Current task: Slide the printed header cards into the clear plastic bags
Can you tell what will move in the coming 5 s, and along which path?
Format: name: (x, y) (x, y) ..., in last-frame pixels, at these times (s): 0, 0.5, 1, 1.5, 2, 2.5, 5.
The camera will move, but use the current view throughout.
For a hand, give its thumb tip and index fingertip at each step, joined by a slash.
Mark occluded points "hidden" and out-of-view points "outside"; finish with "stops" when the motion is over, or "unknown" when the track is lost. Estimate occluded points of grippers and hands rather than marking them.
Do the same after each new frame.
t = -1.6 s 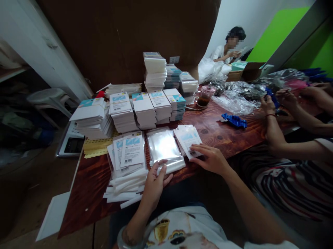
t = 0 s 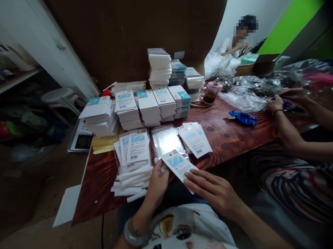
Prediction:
white and blue header card: (181, 168) (163, 142) (139, 145) (141, 144) (141, 144) (141, 144) hidden
clear plastic bag: (168, 145) (164, 145) (139, 150) (141, 149) (141, 149) (141, 149) hidden
white and blue header card: (198, 140) (198, 140) (198, 140) (196, 138) (181, 176) (177, 155) (137, 148)
clear plastic bag: hidden hidden (167, 139) (171, 147) (170, 146) (169, 145) (137, 153)
right hand: (200, 190)/(184, 184) (175, 151)/(162, 143) (151, 163)/(145, 154) (205, 153)/(197, 143) (213, 190)/(202, 181) (193, 179)/(177, 169) (150, 158)/(144, 155)

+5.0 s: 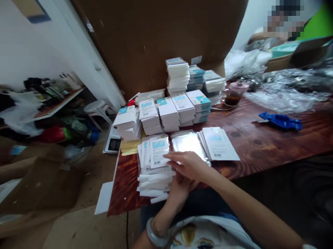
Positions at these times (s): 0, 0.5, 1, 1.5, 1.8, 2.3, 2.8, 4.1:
white and blue header card: (221, 144) (217, 142) (220, 140) (240, 149) (207, 176) (187, 148) (163, 148) (162, 149)
clear plastic bag: (187, 145) (190, 150) (191, 150) (190, 151) (190, 148) (189, 149) (163, 151) (162, 153)
white and blue header card: hidden hidden hidden (223, 142) (223, 142) (223, 142) (223, 142) (196, 165)
right hand: (172, 161)/(166, 157) (229, 158)/(221, 146) (214, 151)/(211, 148) (247, 162)/(239, 150) (236, 201)/(215, 190) (194, 164)/(182, 155) (166, 162)/(160, 158) (215, 186)/(197, 177)

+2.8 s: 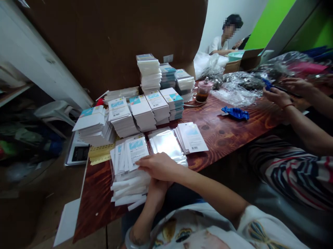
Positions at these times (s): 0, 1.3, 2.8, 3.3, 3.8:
white and blue header card: (194, 138) (170, 164) (137, 151) stops
clear plastic bag: (166, 144) (165, 146) (137, 155) stops
white and blue header card: hidden (190, 136) (190, 136) (189, 135) (180, 181)
clear plastic bag: hidden hidden (165, 141) (168, 151) (167, 148)
left hand: (165, 156)/(172, 154) (171, 166)/(169, 158) (169, 166)/(168, 161) (170, 165)/(169, 158) (173, 168)/(170, 158)
right hand: (142, 166)/(135, 163) (188, 181)/(173, 175) (146, 162)/(142, 161) (192, 149)/(187, 138) (212, 194)/(201, 190)

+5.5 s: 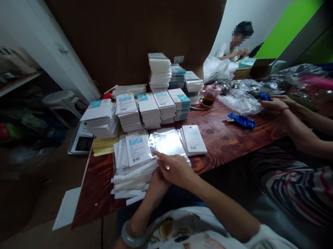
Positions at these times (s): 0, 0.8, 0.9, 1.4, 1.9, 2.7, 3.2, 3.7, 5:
white and blue header card: (194, 139) (194, 139) (194, 139) (194, 137) (193, 136) (192, 135) (184, 168) (174, 162) (168, 156)
right hand: (161, 165)/(154, 152) (184, 168)/(179, 162) (181, 171)/(177, 163) (192, 157)/(189, 151) unknown

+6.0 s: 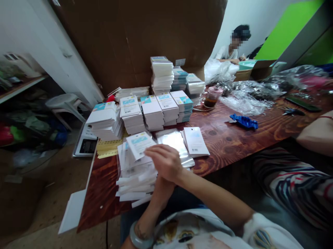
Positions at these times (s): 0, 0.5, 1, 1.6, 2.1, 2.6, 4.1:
white and blue header card: (141, 145) (138, 152) stops
clear plastic bag: (143, 147) (140, 154) stops
right hand: (153, 155)/(145, 156) (196, 157)/(189, 141) (199, 155)/(193, 145) (198, 152)/(194, 146) (193, 139)/(198, 133) (195, 141)/(195, 137) (228, 146)/(225, 139)

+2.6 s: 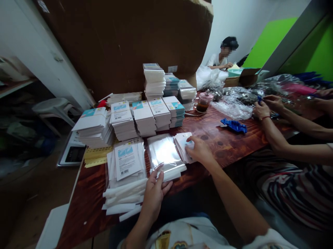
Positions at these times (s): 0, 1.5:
right hand: (187, 147)/(188, 142) (219, 152)/(216, 145)

